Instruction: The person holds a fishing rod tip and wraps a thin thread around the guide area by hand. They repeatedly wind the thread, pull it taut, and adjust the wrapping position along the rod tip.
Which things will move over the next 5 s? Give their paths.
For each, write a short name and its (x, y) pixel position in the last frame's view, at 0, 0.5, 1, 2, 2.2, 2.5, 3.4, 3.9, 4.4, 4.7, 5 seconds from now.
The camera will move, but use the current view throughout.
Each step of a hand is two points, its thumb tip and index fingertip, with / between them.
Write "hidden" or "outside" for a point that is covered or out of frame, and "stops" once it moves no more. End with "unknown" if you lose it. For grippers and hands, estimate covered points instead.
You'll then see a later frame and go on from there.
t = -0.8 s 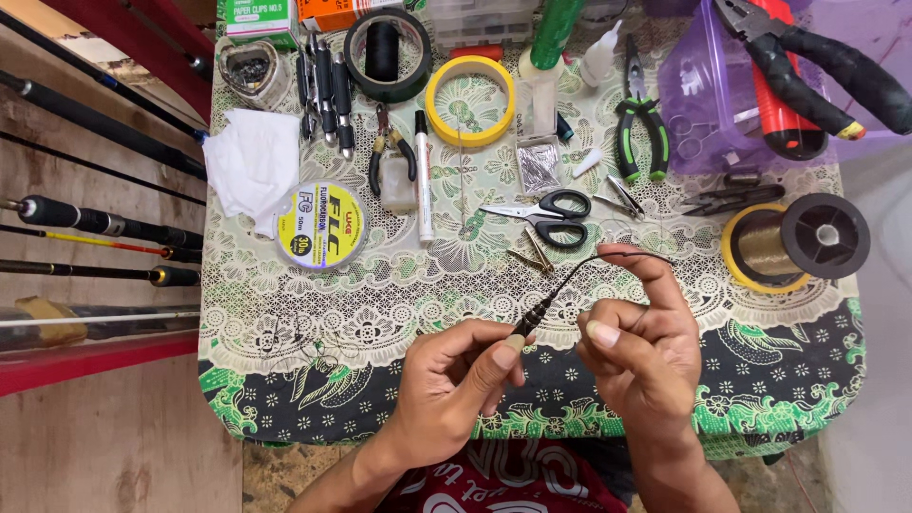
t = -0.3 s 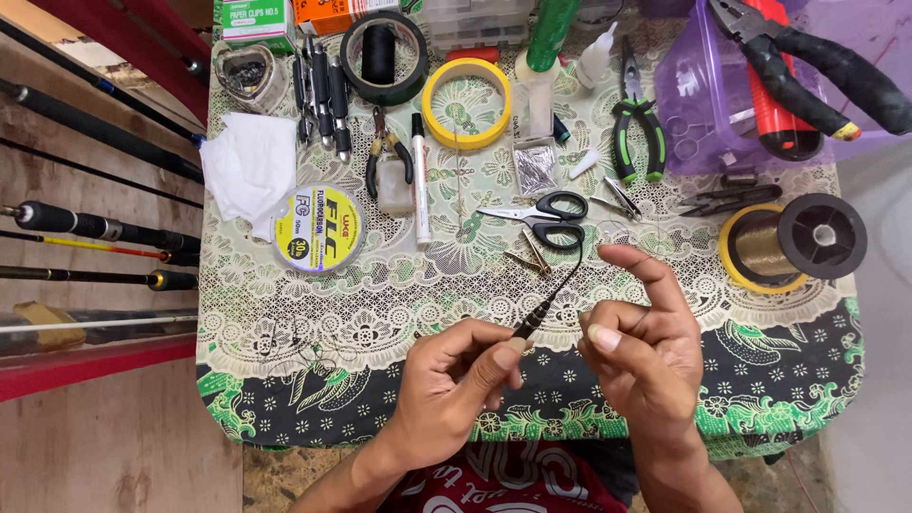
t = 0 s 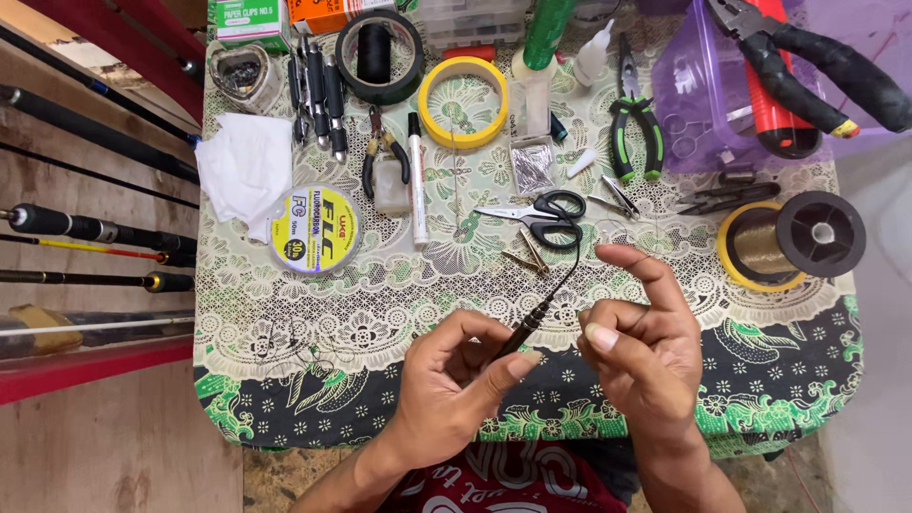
black fishing rod tip with thin curved end: (534, 318) (542, 321) (557, 325) (547, 304) (561, 316) (561, 340) (508, 333) (490, 324) (499, 329) (538, 329) (557, 330)
left hand: (527, 364)/(512, 346) (539, 366)/(528, 335) (550, 366)/(541, 337) (529, 343)/(532, 315) (542, 354)/(546, 325) (539, 381)/(541, 348) (496, 381)/(491, 344) (482, 371)/(471, 333) (492, 378)/(482, 341) (526, 378)/(523, 344) (539, 371)/(542, 341)
right hand: (597, 328)/(605, 252) (595, 331)/(602, 257) (598, 330)/(603, 256) (657, 417)/(647, 271) (763, 432)/(606, 224) (746, 332)/(574, 198) (706, 246)/(628, 268) (688, 283)/(689, 246) (665, 257)/(694, 220) (807, 179)/(807, 182) (871, 184)/(878, 186)

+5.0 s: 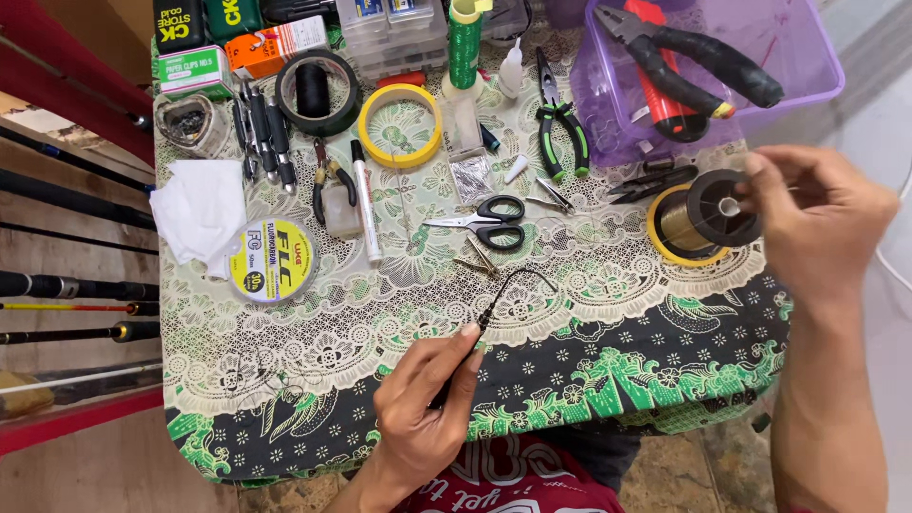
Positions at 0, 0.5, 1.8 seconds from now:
black fishing rod tip with thin curved end: (484, 318) (384, 306) (418, 332)
left hand: (476, 359)/(469, 329) (390, 350)/(372, 323) (414, 372)/(402, 344)
right hand: (751, 155)/(758, 155) (819, 305)/(812, 297) (458, 355)/(451, 353)

